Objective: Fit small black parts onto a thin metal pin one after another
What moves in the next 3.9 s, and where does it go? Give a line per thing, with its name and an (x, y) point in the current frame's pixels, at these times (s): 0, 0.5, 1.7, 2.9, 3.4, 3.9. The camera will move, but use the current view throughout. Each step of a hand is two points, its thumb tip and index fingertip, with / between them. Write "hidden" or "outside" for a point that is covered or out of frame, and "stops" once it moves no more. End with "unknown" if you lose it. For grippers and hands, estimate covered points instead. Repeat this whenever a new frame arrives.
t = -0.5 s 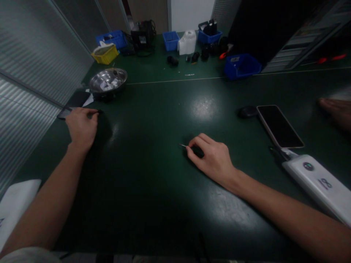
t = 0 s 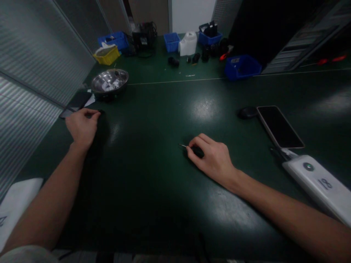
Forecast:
small black plastic part: (99, 113) (167, 140) (172, 150) (175, 154) (153, 129) (93, 112)
left hand: (101, 113)/(97, 111) (162, 141)/(164, 139) (170, 155)/(181, 150) (176, 159)/(182, 153) (151, 133)/(155, 124) (94, 113)/(92, 109)
right hand: (189, 148)/(191, 148) (189, 148)/(190, 149) (185, 155)/(185, 154) (192, 150)/(194, 149) stops

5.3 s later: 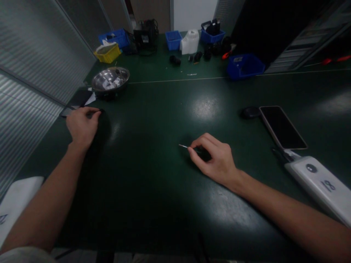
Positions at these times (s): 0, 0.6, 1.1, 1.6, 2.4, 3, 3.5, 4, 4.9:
small black plastic part: (99, 111) (172, 148) (173, 152) (174, 148) (174, 147) (132, 116) (99, 111) stops
left hand: (103, 113)/(101, 110) (170, 152)/(175, 149) (172, 154)/(178, 150) (170, 153)/(181, 148) (172, 151)/(179, 146) (132, 119)/(132, 111) (101, 113)/(101, 108) (102, 114)/(103, 109) (100, 113)/(99, 110)
right hand: (192, 150)/(192, 150) (189, 152)/(189, 153) (186, 155)/(186, 154) (187, 154)/(187, 153) (192, 148)/(193, 149) stops

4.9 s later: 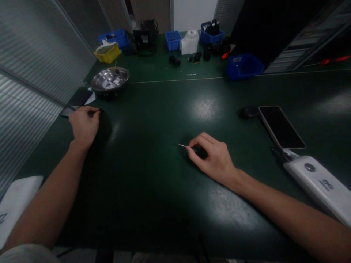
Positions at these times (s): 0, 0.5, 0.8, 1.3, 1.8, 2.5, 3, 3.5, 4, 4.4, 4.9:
small black plastic part: (99, 111) (168, 142) (171, 146) (170, 149) (174, 148) (172, 146) (154, 127) (112, 110) (108, 111) (91, 113) (88, 113)
left hand: (100, 113)/(99, 110) (169, 145)/(171, 145) (173, 149)/(175, 146) (173, 153)/(178, 149) (173, 152)/(183, 147) (172, 148)/(178, 143) (152, 130)/(157, 121) (113, 113)/(114, 110) (108, 112)/(107, 109) (91, 112)/(90, 109) (92, 112)/(89, 109)

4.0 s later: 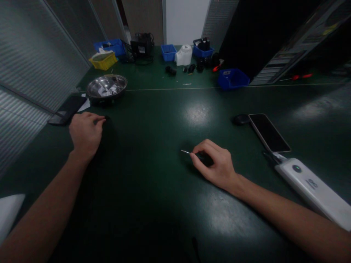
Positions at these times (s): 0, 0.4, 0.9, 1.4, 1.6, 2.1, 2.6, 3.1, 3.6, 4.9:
small black plastic part: (105, 118) (85, 120) (82, 120) (83, 120) (82, 120) (84, 121) (140, 126) (173, 156) (171, 155) (171, 151)
left hand: (105, 120)/(103, 117) (86, 119)/(85, 117) (86, 119)/(83, 116) (85, 119)/(85, 115) (86, 119)/(84, 115) (86, 121)/(82, 116) (140, 126)/(141, 119) (175, 157)/(180, 155) (175, 160)/(179, 156) (169, 158)/(183, 150)
right hand: (193, 156)/(194, 156) (193, 156)/(194, 156) (193, 156)/(194, 156) (193, 157)/(193, 156) (194, 156)/(193, 156) (193, 157)/(193, 156) (192, 157)/(193, 157) (190, 159)/(190, 158) (189, 161)/(189, 161) (190, 156)/(190, 156)

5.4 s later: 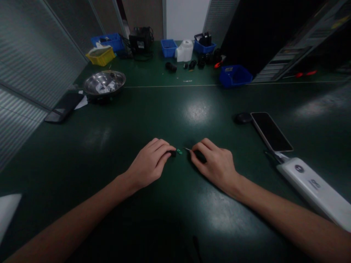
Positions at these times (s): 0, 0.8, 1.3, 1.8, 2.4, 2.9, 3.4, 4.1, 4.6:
small black plastic part: (172, 153) (102, 113) (76, 116) (74, 119) (94, 112) (174, 155) (173, 155) (175, 154) (172, 154)
left hand: (170, 155)/(178, 151) (105, 117)/(102, 109) (79, 118)/(78, 114) (81, 118)/(78, 116) (97, 113)/(93, 112) (176, 159)/(176, 158) (175, 158)/(179, 154) (174, 160)/(184, 151) (173, 157)/(179, 151)
right hand: (192, 153)/(194, 152) (192, 152)/(193, 153) (192, 152)/(193, 153) (192, 152)/(193, 153) (191, 152)/(193, 152) (192, 153)/(192, 153) (189, 159)/(189, 158) (189, 158)/(188, 157) (191, 154)/(192, 154)

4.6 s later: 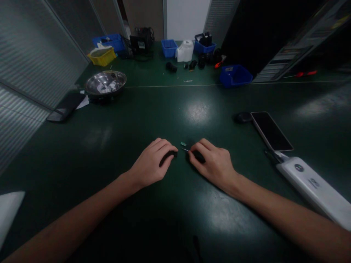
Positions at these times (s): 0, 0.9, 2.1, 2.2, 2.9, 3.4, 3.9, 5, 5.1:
small black plastic part: (172, 153) (178, 153) (179, 153) (178, 152) (86, 126) (85, 125) (83, 125) (177, 150) (177, 150)
left hand: (173, 156)/(180, 150) (179, 159)/(186, 155) (177, 160)/(184, 156) (176, 159)/(184, 154) (87, 128)/(86, 124) (87, 127)/(84, 123) (89, 127)/(83, 122) (179, 150)/(181, 148) (179, 153)/(181, 149)

